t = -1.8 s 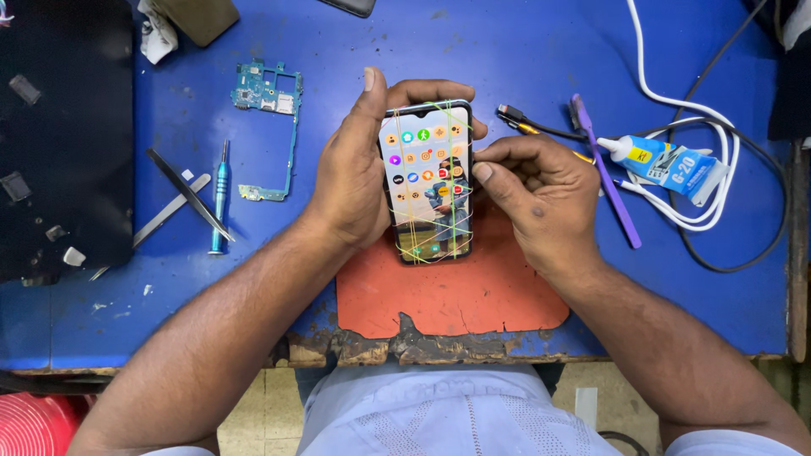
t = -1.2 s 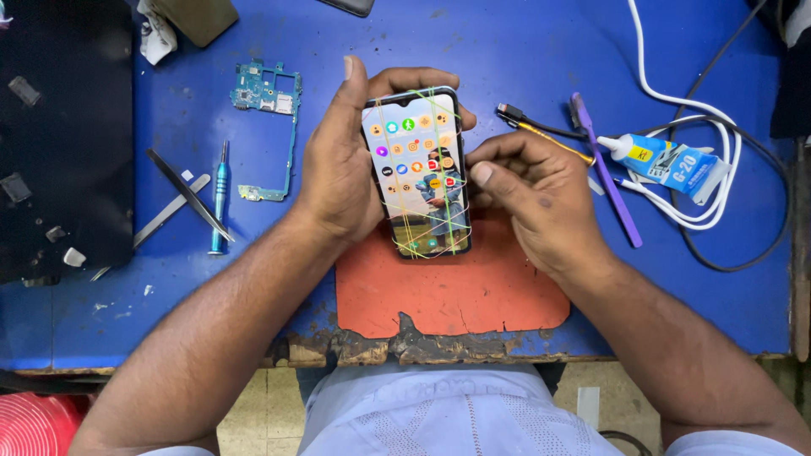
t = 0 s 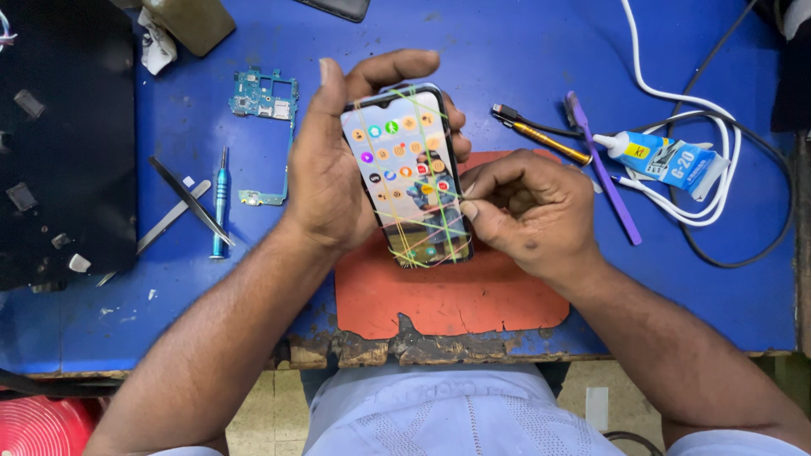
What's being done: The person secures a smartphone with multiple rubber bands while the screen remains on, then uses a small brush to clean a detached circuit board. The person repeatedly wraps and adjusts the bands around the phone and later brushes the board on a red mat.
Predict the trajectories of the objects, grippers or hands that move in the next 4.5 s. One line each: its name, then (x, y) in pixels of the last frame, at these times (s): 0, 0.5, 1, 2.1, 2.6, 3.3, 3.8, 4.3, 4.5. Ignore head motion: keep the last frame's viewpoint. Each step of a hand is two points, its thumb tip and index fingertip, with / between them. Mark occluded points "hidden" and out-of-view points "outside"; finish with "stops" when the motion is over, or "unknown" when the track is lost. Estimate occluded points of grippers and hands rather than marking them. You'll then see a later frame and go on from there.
left hand: (313, 58)/(422, 70) (331, 68)/(435, 77) (335, 67)/(435, 78) (345, 71)/(447, 84) (348, 73)/(449, 86) (334, 64)/(442, 85) (340, 63)/(447, 85) (327, 61)/(436, 76) (311, 55)/(425, 68)
right hand: (473, 207)/(479, 193) (474, 193)/(468, 144) (470, 192)/(464, 147) (478, 175)/(477, 155) (478, 175)/(478, 159) (476, 181)/(467, 181) (475, 180)/(468, 178) (477, 175)/(451, 181) (459, 194)/(420, 183)

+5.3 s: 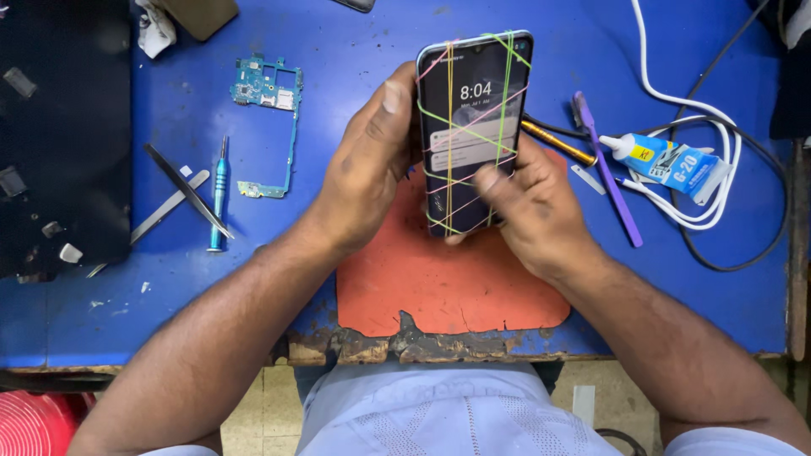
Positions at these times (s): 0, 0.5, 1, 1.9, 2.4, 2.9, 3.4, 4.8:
smartphone wrapped in rubber bands: (470, 134) (473, 126) (474, 129) (487, 124) (491, 125) (488, 127) (426, 156) (447, 130)
left hand: (390, 79)/(456, 80) (425, 103)/(464, 88) (426, 113)/(459, 99) (451, 185)/(470, 98) (459, 192)/(473, 109) (459, 186)/(470, 108) (431, 103)/(405, 90) (465, 148)/(410, 52)
right hand: (480, 175)/(460, 138) (491, 174)/(463, 127) (493, 162)/(469, 130) (508, 154)/(480, 128) (494, 158)/(486, 133) (504, 154)/(483, 135) (473, 197)/(444, 169) (475, 204)/(456, 141)

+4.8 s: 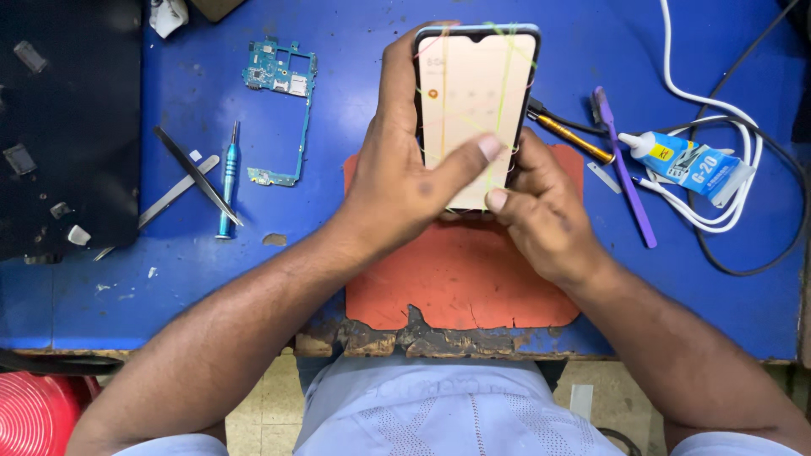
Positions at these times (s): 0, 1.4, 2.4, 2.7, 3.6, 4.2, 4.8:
left hand: (491, 139)/(439, 37) (437, 97)/(439, 35) (429, 90)/(439, 29) (425, 89)/(438, 29) (435, 96)/(438, 29) (449, 103)/(446, 35) (471, 126)/(423, 25)
right hand: (494, 197)/(477, 132) (479, 218)/(492, 107) (482, 225)/(490, 105) (494, 230)/(491, 108) (480, 225)/(496, 104) (469, 232)/(495, 107) (482, 219)/(480, 129)

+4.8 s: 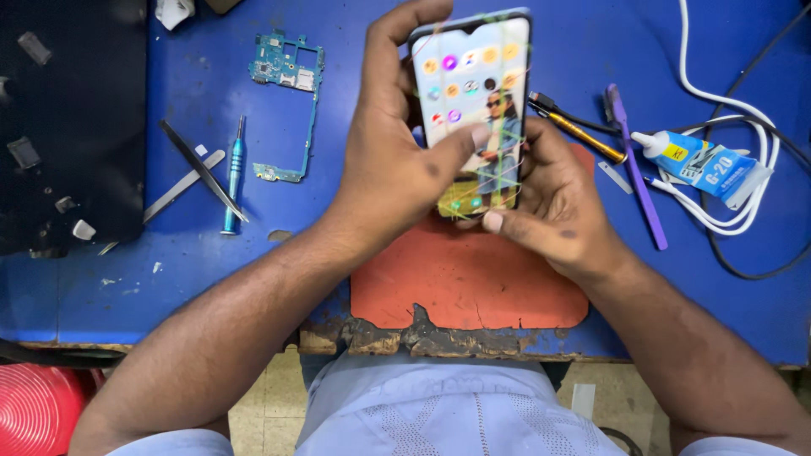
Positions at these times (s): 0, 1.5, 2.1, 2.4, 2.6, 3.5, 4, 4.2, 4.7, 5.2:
smartphone wrapped in rubber bands: (474, 117) (460, 115) (466, 114) (465, 115) (471, 115) (451, 166) (450, 164) (447, 163) (456, 157) (457, 161)
left hand: (483, 123)/(436, 17) (504, 142)/outside (510, 150)/(416, 0) (507, 150)/(419, 4) (511, 145)/(423, 2) (370, 36)/(501, 68) (364, 37)/(494, 69) (362, 42)/(494, 77) (358, 32)/(509, 78) (360, 44)/(514, 80)
right hand: (491, 218)/(491, 125) (485, 226)/(469, 152) (485, 229)/(470, 173) (482, 228)/(469, 169) (493, 220)/(474, 152) (500, 226)/(454, 181) (495, 232)/(453, 178) (496, 233)/(452, 178) (499, 230)/(460, 172) (496, 234)/(458, 185)

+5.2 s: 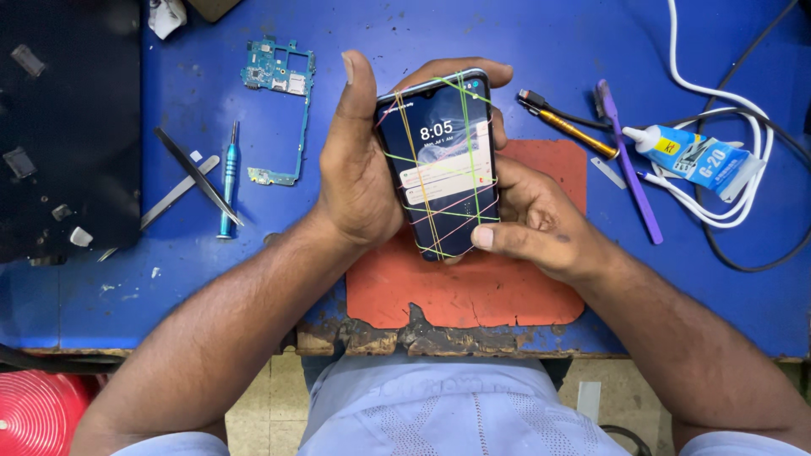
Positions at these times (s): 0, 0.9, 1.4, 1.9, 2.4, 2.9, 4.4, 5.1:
smartphone wrapped in rubber bands: (441, 166) (438, 163) (434, 167) (440, 175) (451, 182) (449, 182) (443, 171) (462, 182)
left hand: (337, 56)/(494, 85) (346, 46)/(479, 74) (347, 50)/(471, 60) (373, 64)/(486, 94) (399, 74)/(499, 109) (404, 87)/(494, 114) (388, 62)/(489, 85) (417, 93)/(525, 103)
right hand: (483, 237)/(446, 189) (478, 238)/(444, 183) (476, 238)/(439, 184) (498, 186)/(477, 163) (489, 194)/(470, 166) (488, 192)/(475, 169) (505, 168)/(526, 145) (524, 156)/(541, 161)

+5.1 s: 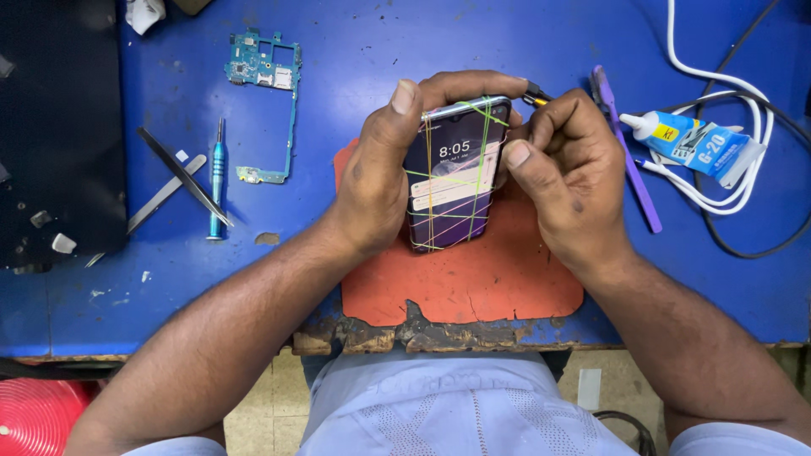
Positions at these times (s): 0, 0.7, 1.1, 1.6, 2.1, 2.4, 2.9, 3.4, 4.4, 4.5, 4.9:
smartphone wrapped in rubber bands: (452, 175) (424, 146) (496, 93) (515, 84) (519, 89) (519, 88) (506, 88) (494, 91) (488, 89) (481, 90) (460, 106)
left hand: (400, 83)/(515, 91) (321, 23)/(442, 31) (378, 60)/(453, 45) (450, 106)/(476, 91) (462, 125)/(476, 104) (464, 128)/(477, 110) (450, 111)/(469, 94) (441, 103)/(462, 88) (429, 92)/(452, 75) (418, 80)/(440, 60) (401, 54)/(405, 92)
right hand: (517, 146)/(535, 150) (478, 206)/(436, 141) (491, 201)/(500, 79) (554, 139)/(520, 84) (503, 154)/(518, 89) (513, 139)/(516, 93) (509, 162)/(504, 98) (502, 153)/(494, 104) (504, 152)/(496, 92) (500, 159)/(493, 91) (484, 178)/(480, 99)

